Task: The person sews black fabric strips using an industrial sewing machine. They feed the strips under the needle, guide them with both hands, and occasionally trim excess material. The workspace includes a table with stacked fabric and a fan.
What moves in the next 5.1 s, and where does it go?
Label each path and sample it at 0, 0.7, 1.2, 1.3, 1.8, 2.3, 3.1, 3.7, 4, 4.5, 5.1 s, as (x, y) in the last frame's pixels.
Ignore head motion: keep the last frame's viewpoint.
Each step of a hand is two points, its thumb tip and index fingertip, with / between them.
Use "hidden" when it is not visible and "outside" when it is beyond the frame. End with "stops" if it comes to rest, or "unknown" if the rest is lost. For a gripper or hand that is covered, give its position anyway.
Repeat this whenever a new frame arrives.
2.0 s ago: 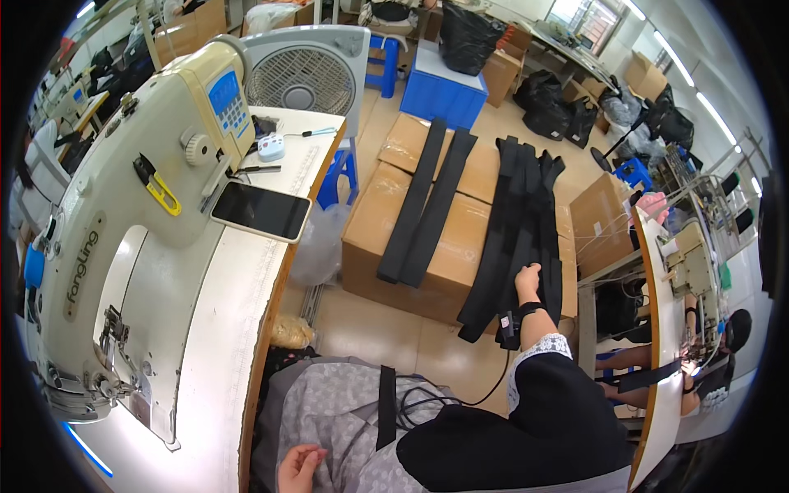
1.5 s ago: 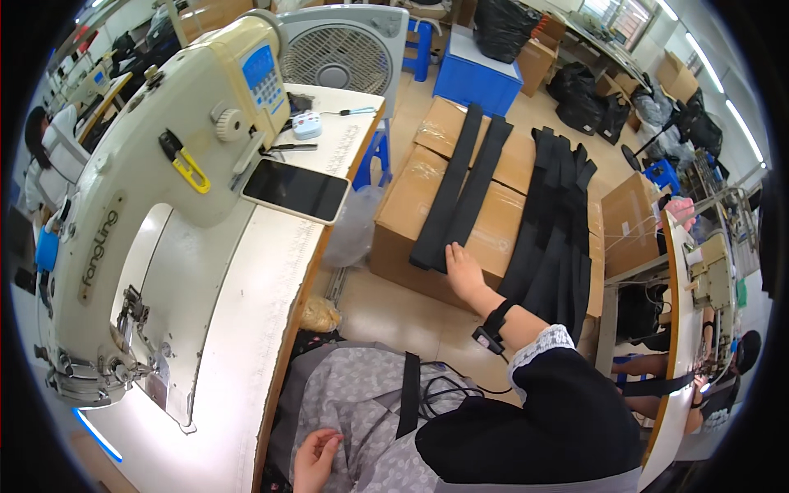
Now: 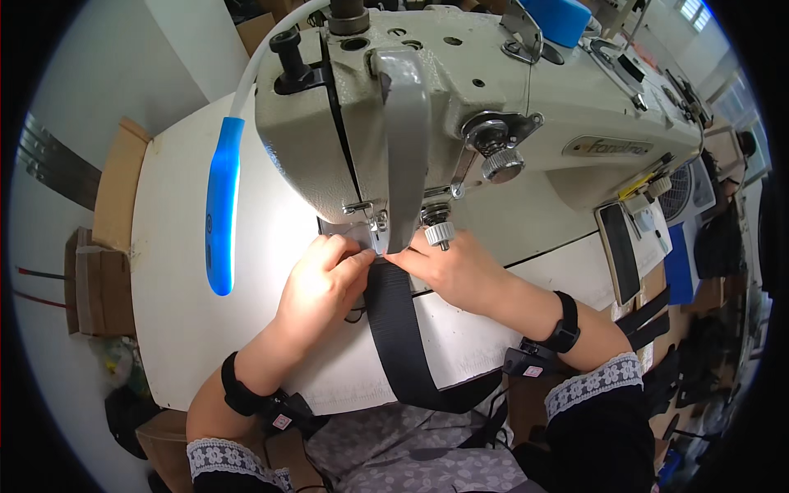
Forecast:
black ribbed webbing strap: (401, 345) (406, 366) (400, 359) (399, 355) (407, 366) (419, 352) (495, 267) (509, 257) (509, 253) (502, 256) (474, 326)
long black fabric strip: hidden hidden hidden hidden hidden hidden (209, 432) (231, 414) (213, 383) (236, 385) (151, 412)
left hand: (362, 269)/(371, 253) (361, 306)/(371, 270) (354, 276)/(363, 254) (355, 275)/(365, 253) (363, 304)/(369, 265) (372, 302)/(368, 259) (235, 412)/(228, 404) (236, 376)/(234, 377) (208, 372)/(207, 372) (230, 388)/(221, 383) (167, 425)/(163, 421)
right hand: (410, 264)/(398, 252) (414, 297)/(395, 264) (397, 262)/(395, 254) (398, 259)/(399, 252) (407, 295)/(392, 265) (415, 295)/(392, 259) (429, 248)/(404, 222) (429, 241)/(410, 218) (421, 235)/(409, 211) (420, 234)/(407, 215) (345, 395)/(337, 396)

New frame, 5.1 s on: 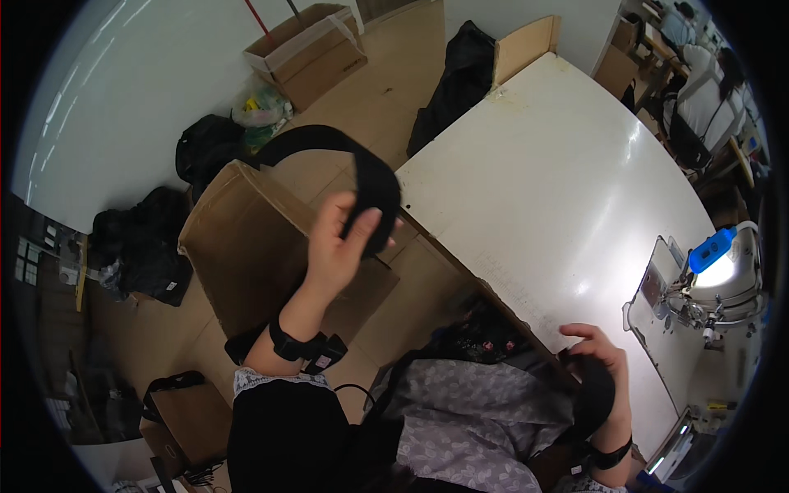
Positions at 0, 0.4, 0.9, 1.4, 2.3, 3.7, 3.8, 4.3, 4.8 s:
black ribbed webbing strap: (593, 401) (579, 396) (577, 403) (514, 441) (604, 375) (594, 400) stops
long black fabric strip: (370, 185) (468, 336) (463, 335) (498, 339) (579, 340) (606, 352) (605, 351) (605, 353) (600, 357)
left hand: (373, 215)/(366, 205) (378, 359)/(379, 343) (355, 407)/(356, 404) (490, 274)/(536, 250) (597, 298)/(619, 289) (622, 310)/(640, 312) stops
right hand: (573, 365)/(570, 361) (566, 328)/(560, 327) (554, 348)/(556, 342) (499, 427)/(478, 416) (629, 341)/(639, 313) (605, 368)/(621, 346) (606, 368)/(618, 351) stops

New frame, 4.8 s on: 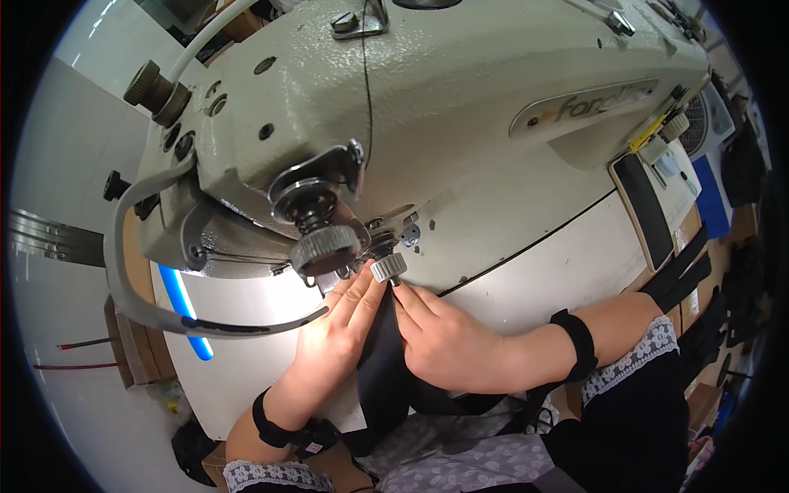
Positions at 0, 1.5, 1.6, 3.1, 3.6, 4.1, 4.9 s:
black ribbed webbing strap: (438, 401) (444, 419) (443, 419) (439, 407) (459, 405) (457, 406) (453, 401)
long black fabric strip: (383, 376) (412, 350) (411, 351) (396, 366) (405, 355) stops
left hand: (364, 309)/(379, 273) (372, 331)/(376, 291) (373, 331)/(376, 292) (375, 326)/(376, 283) (380, 307)/(384, 259) (382, 311)/(384, 262) (382, 309)/(389, 268)
right hand: (423, 355)/(417, 323) (438, 382)/(429, 339) (438, 382)/(429, 338) (429, 369)/(425, 335) (434, 352)/(430, 315) (435, 355)/(432, 321) (438, 366)/(433, 339)

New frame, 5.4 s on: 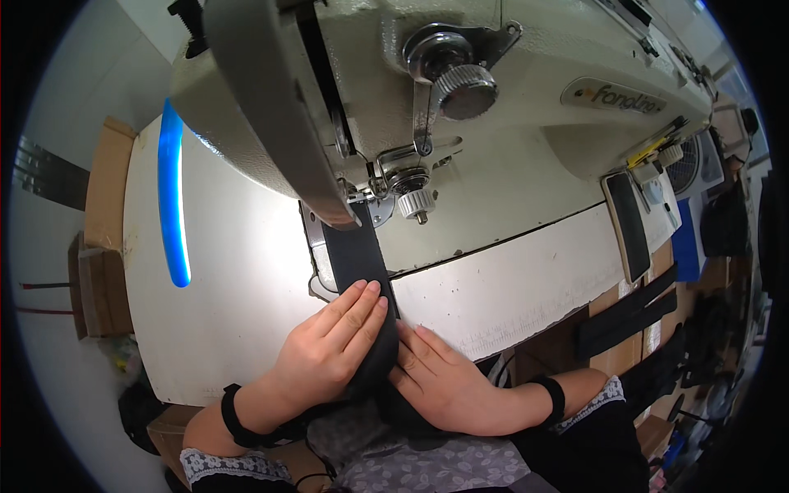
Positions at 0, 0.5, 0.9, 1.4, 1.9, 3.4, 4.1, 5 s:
black ribbed webbing strap: (407, 417) (404, 418) (398, 406) (410, 371) (406, 428) (403, 413) (391, 385) (412, 434)
long black fabric strip: (374, 333) (378, 341) (375, 336) (375, 310) (368, 299) (379, 348) (357, 323) (367, 307)
left hand: (364, 344)/(381, 301) (363, 343)/(379, 303) (353, 326)/(375, 284) (366, 277)/(389, 238) (365, 358)/(386, 325) (365, 340)/(384, 301) (346, 281)/(367, 244) (375, 371)/(386, 336)
right hand: (404, 392)/(392, 362) (403, 394)/(394, 366) (399, 381)/(387, 347) (409, 336)/(395, 302) (406, 402)/(396, 372) (399, 387)/(403, 367) (388, 347)/(375, 315) (406, 405)/(403, 379)

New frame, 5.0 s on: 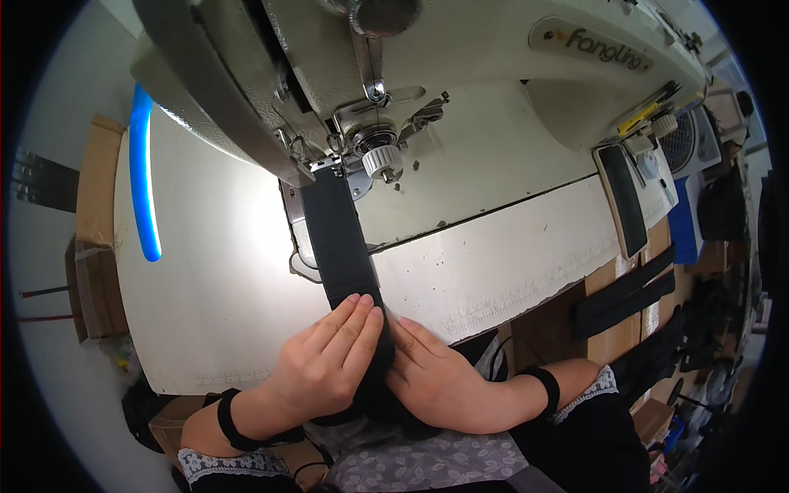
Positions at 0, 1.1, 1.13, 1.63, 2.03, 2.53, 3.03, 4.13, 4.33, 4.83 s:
black ribbed webbing strap: (403, 417) (389, 390) (389, 387) (373, 359) (363, 350) (386, 399) (384, 396) (380, 389) (381, 395) (377, 386)
long black fabric strip: (351, 283) (364, 320) (364, 320) (341, 289) (327, 281) (347, 266) (347, 264) (357, 311) stops
left hand: (361, 349)/(371, 312) (346, 304)/(361, 266) (345, 300)/(361, 263) (331, 257)/(346, 218) (321, 242)/(339, 207) (351, 327)/(366, 294) (355, 327)/(367, 292) (339, 293)/(356, 261) (346, 311)/(360, 276) (341, 304)/(362, 263)
right hand: (396, 386)/(392, 359) (384, 353)/(382, 329) (383, 350)/(381, 326) (368, 311)/(358, 274) (366, 306)/(354, 268) (388, 370)/(380, 341) (389, 370)/(384, 341) (381, 360)/(370, 324) (384, 367)/(374, 334) (382, 356)/(373, 325)

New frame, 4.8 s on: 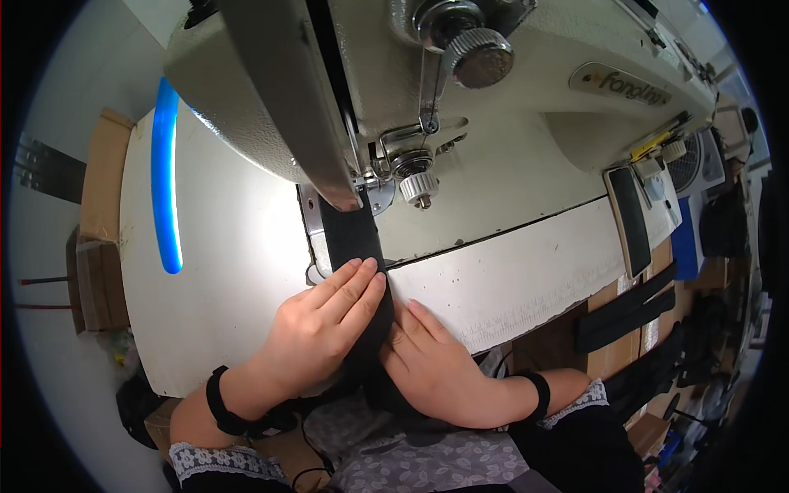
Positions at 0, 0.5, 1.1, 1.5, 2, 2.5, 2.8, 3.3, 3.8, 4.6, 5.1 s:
black ribbed webbing strap: (387, 397) (379, 370) (390, 359) (402, 352) (396, 352) (389, 356) (381, 348) (423, 376) (419, 386) (408, 393) (404, 388)
long black fabric strip: (372, 327) (350, 306) (342, 319) (353, 311) (357, 297) (329, 314) (301, 305) (367, 414) (369, 344) (374, 330) (375, 335)
left hand: (355, 317)/(378, 277) (345, 271)/(368, 229) (353, 418)/(345, 412) (366, 385)/(361, 369) (298, 355)/(289, 342) (295, 383)/(287, 362) (268, 412)/(262, 397) outside (303, 338)/(324, 302) (351, 289)/(371, 256) (355, 296)/(372, 260)
right hand: (393, 368)/(385, 337) (383, 334)/(370, 295) (397, 317)/(372, 282) (400, 322)/(373, 276) (404, 313)/(373, 278) (396, 316)/(369, 280) (396, 316)/(367, 278) (395, 316)/(378, 281) (383, 326)/(366, 281) (396, 354)/(393, 316) (398, 357)/(396, 322)

